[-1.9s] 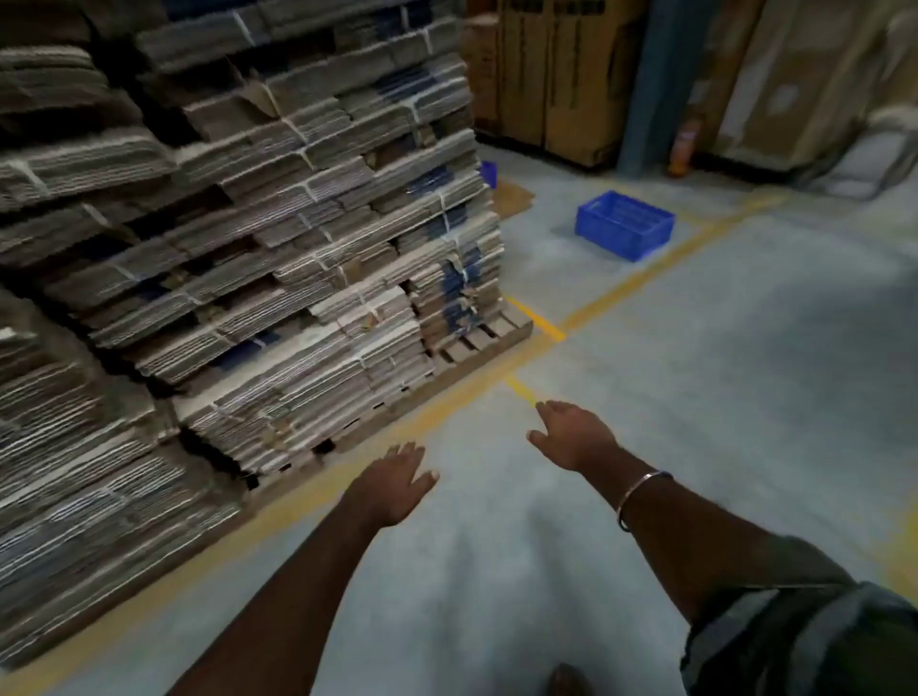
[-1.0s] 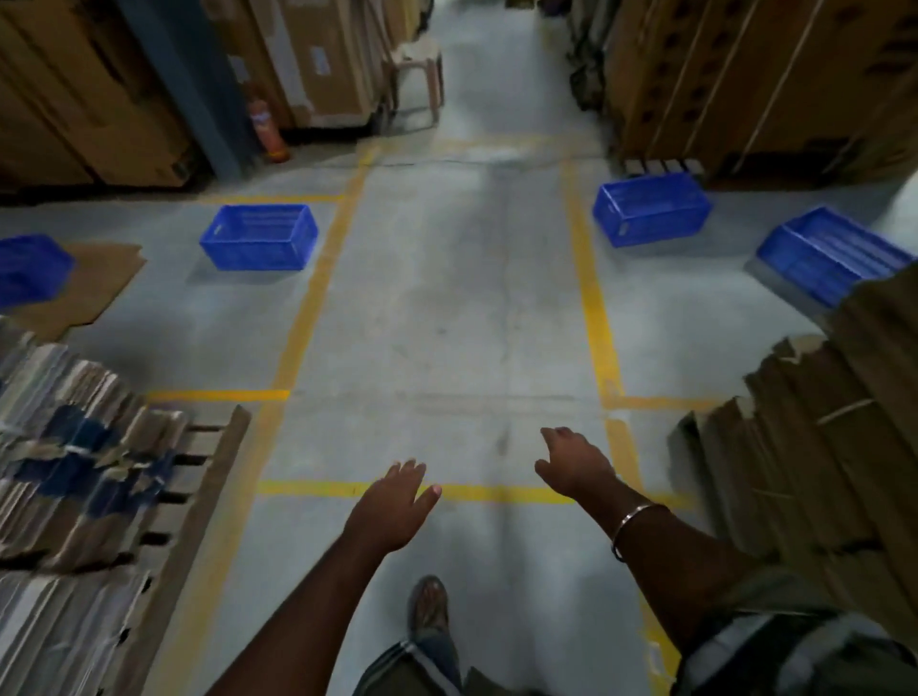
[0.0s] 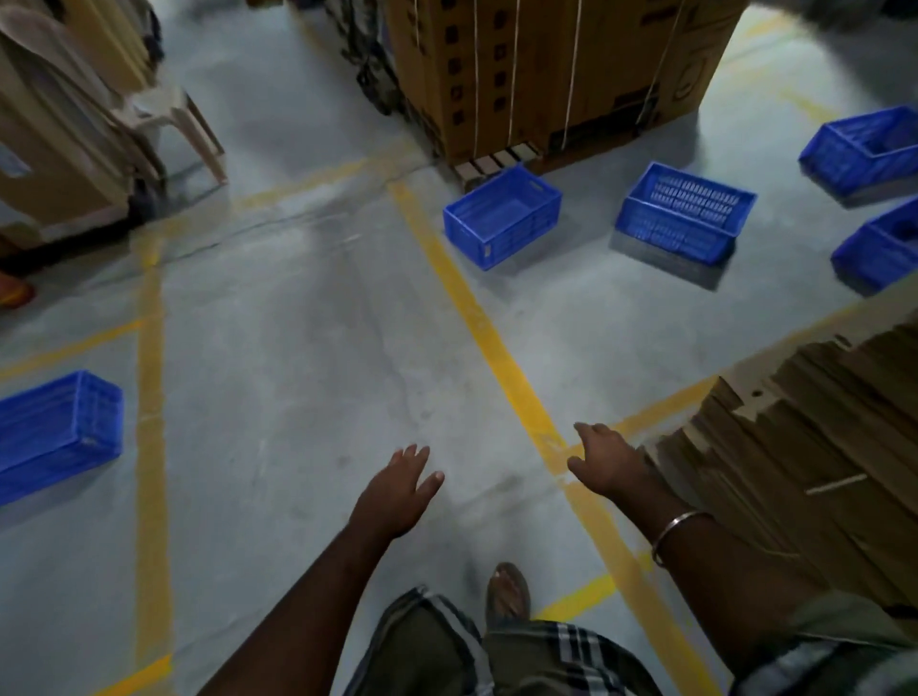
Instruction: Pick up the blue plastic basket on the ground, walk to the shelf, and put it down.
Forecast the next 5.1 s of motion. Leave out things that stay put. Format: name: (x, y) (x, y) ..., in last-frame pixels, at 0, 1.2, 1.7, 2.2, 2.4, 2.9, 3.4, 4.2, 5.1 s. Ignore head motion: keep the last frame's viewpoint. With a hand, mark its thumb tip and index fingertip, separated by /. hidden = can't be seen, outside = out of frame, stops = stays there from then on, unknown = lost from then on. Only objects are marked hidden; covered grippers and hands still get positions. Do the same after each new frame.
blue plastic basket: (502, 215) (502, 215) (502, 215) (502, 215) (502, 215) (496, 217) (496, 209) (470, 174) (450, 387)
left hand: (445, 471)/(424, 447) (471, 178)/(459, 185) (478, 153)/(468, 166) (483, 144)/(476, 157) (495, 157)/(491, 168) (481, 228)/(462, 229) (467, 205)/(458, 215) (483, 198)/(472, 205) (565, 430)/(569, 441)
right hand: (572, 463)/(580, 430) (562, 180)/(571, 175) (545, 141)/(550, 140) (539, 131)/(540, 132) (541, 146)/(540, 147) (548, 193)/(546, 182) (541, 171)/(538, 170) (505, 100)/(481, 91) (386, 286)/(363, 302)

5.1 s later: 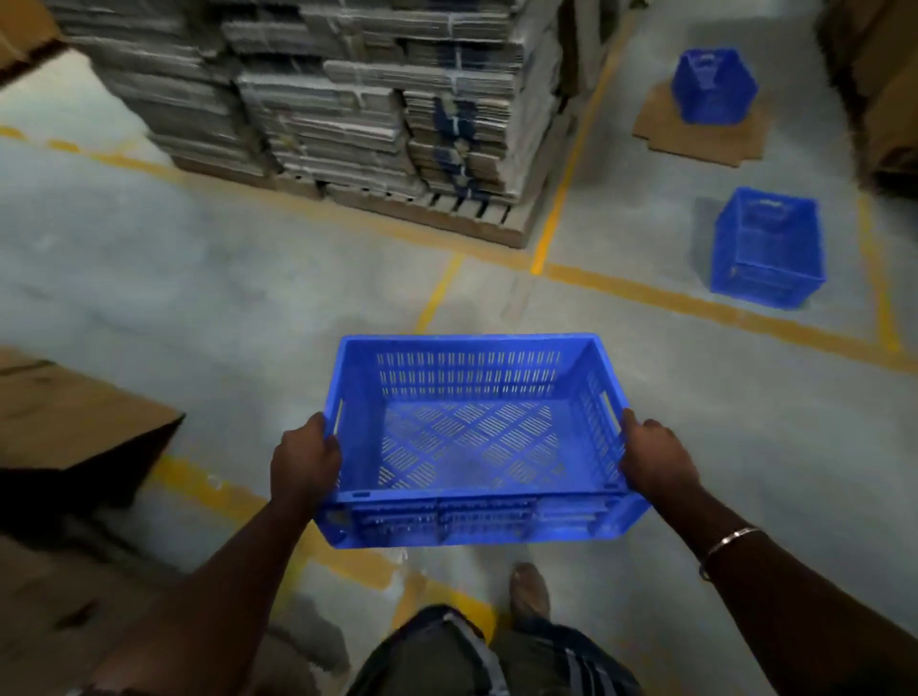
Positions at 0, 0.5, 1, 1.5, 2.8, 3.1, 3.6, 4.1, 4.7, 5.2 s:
blue plastic basket: (478, 438) (327, 320) (242, 231) (188, 184) (274, 197) (287, 207) (301, 213) (291, 201) stops
left hand: (329, 443)/(323, 438) (194, 336)/(188, 336) (115, 227)/(110, 228) (78, 172)/(70, 174) (221, 185)/(220, 182) (239, 196)/(239, 194) (252, 205)/(253, 203) (248, 197)/(249, 201) (202, 142)/(207, 140) (192, 103)/(203, 115)
right hand: (634, 457)/(631, 423) (433, 284)/(433, 268) (331, 200)/(333, 190) (262, 153)/(269, 145) (295, 202)/(299, 207) (305, 214)/(311, 221) (316, 220)/(330, 234) (300, 212)/(308, 218) (241, 155)/(264, 158) (209, 150)/(230, 155)

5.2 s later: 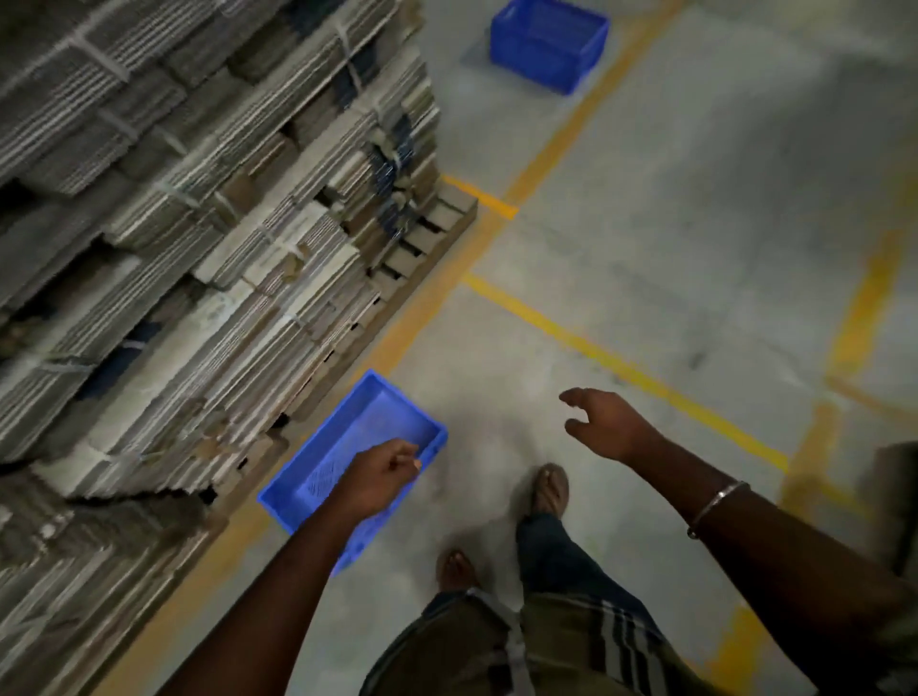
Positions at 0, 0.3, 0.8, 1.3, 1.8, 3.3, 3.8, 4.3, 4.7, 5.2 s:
left hand: (419, 468)/(417, 464) (559, 382)/(552, 373) (722, 265)/(721, 261) (806, 160)/(807, 157) outside outside outside outside outside outside
right hand: (572, 427)/(567, 401) (683, 406)/(680, 388) (836, 312)/(831, 301) outside outside outside outside outside outside outside

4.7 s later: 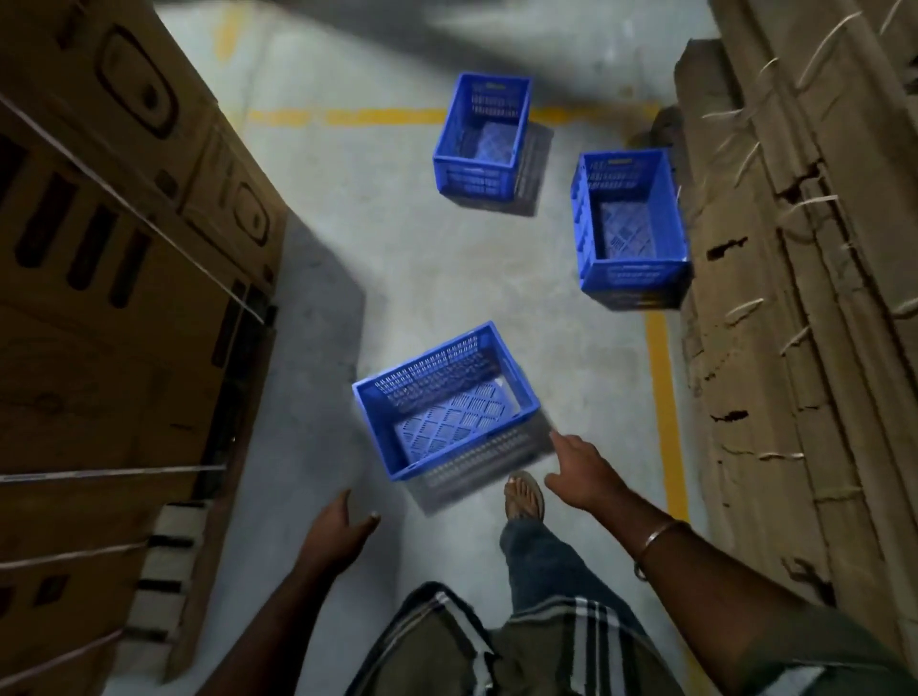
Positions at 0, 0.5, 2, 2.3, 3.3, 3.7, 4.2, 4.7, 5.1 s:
blue plastic basket: (446, 400) (446, 400) (492, 389) (528, 374) outside outside outside hidden hidden
left hand: (377, 519)/(345, 493) (410, 435)/(388, 437) (395, 381)/(390, 378) (420, 343)/(413, 339) outside outside outside unknown
right hand: (542, 478)/(556, 434) (524, 416)/(524, 392) (601, 370)/(606, 361) (678, 398)/(697, 377) outside outside unknown

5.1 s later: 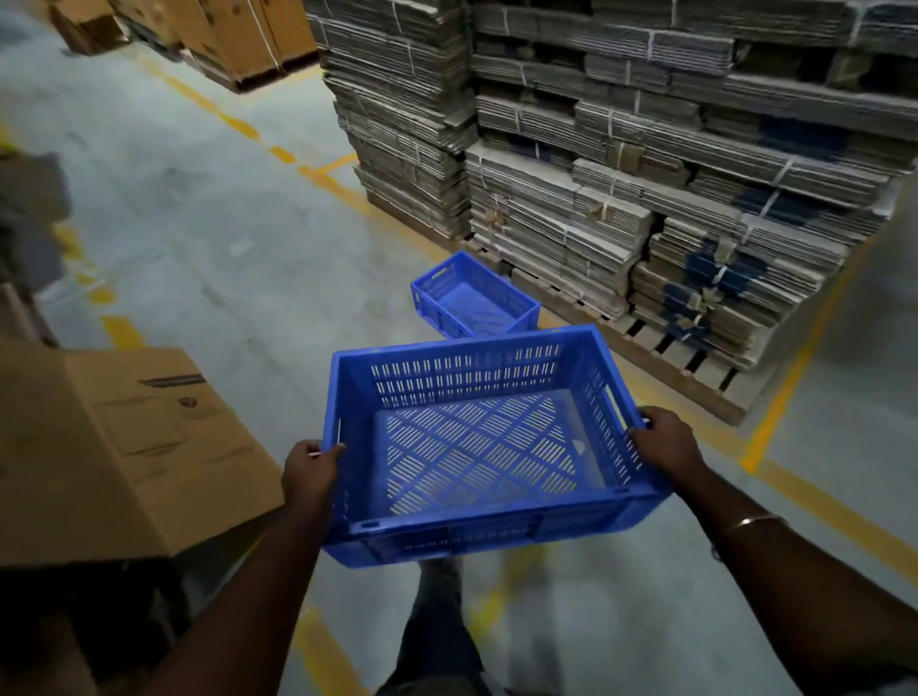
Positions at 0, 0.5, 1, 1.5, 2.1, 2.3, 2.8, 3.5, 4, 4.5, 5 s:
blue plastic basket: (485, 445) (458, 287) (469, 230) (456, 232) (465, 259) (471, 263) (474, 269) (474, 253) (473, 263) stops
left hand: (342, 445)/(332, 453) (359, 255)/(350, 256) (393, 194)/(390, 201) (400, 189)/(399, 192) (422, 224)/(422, 219) (428, 230)/(431, 229) (428, 238)/(429, 241) (438, 232)/(441, 229) (440, 194)/(451, 198) (453, 177)/(473, 178) (486, 229)/(509, 238)
right hand: (631, 434)/(627, 420) (562, 296)/(563, 292) (547, 250)/(545, 252) (500, 260)/(498, 261) (497, 286)/(496, 288) (505, 287)/(503, 289) (508, 295)/(504, 300) (493, 273)/(512, 280) (488, 231)/(508, 244) (468, 233)/(490, 253) (468, 302)/(487, 334)

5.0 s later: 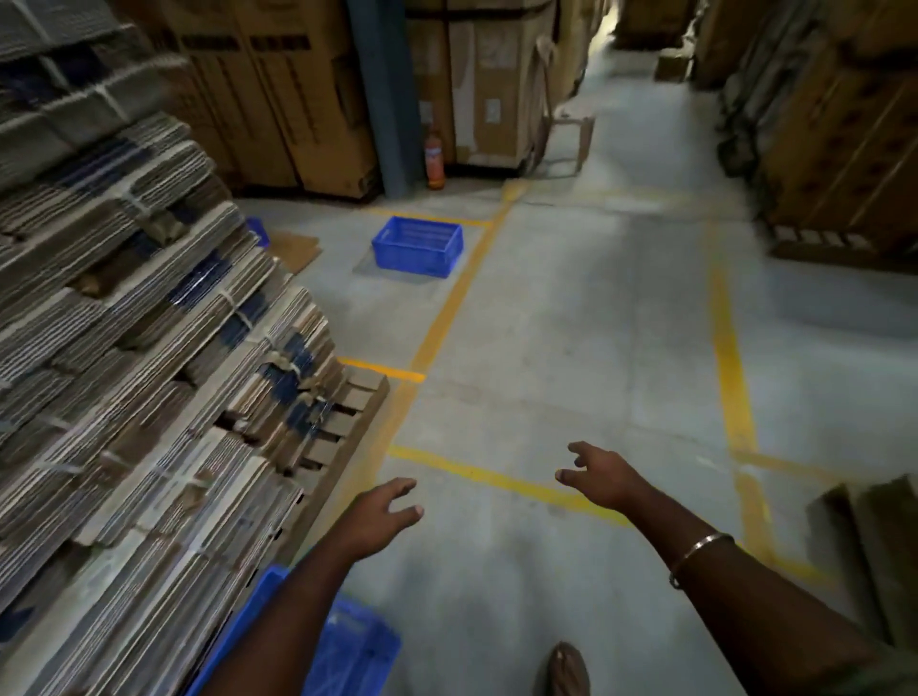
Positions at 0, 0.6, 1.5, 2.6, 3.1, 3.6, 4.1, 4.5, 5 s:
blue plastic basket: (417, 245) (417, 245) (417, 245) (417, 245) (417, 245) (417, 245) (418, 244) (420, 238) (430, 175)
left hand: (420, 515)/(414, 488) (496, 405)/(486, 386) (442, 254)/(434, 262) (393, 195)/(388, 198) (391, 172)/(387, 176) (394, 192)/(390, 196) (391, 233)/(382, 240) (389, 226)/(382, 232) (399, 158)/(396, 160)
right hand: (558, 475)/(572, 450) (608, 381)/(617, 364) (530, 256)/(540, 248) (453, 177)/(458, 176) (439, 173)/(447, 175) (438, 192)/(444, 196) (439, 238)/(452, 245) (443, 225)/(457, 234) (456, 163)/(466, 175)

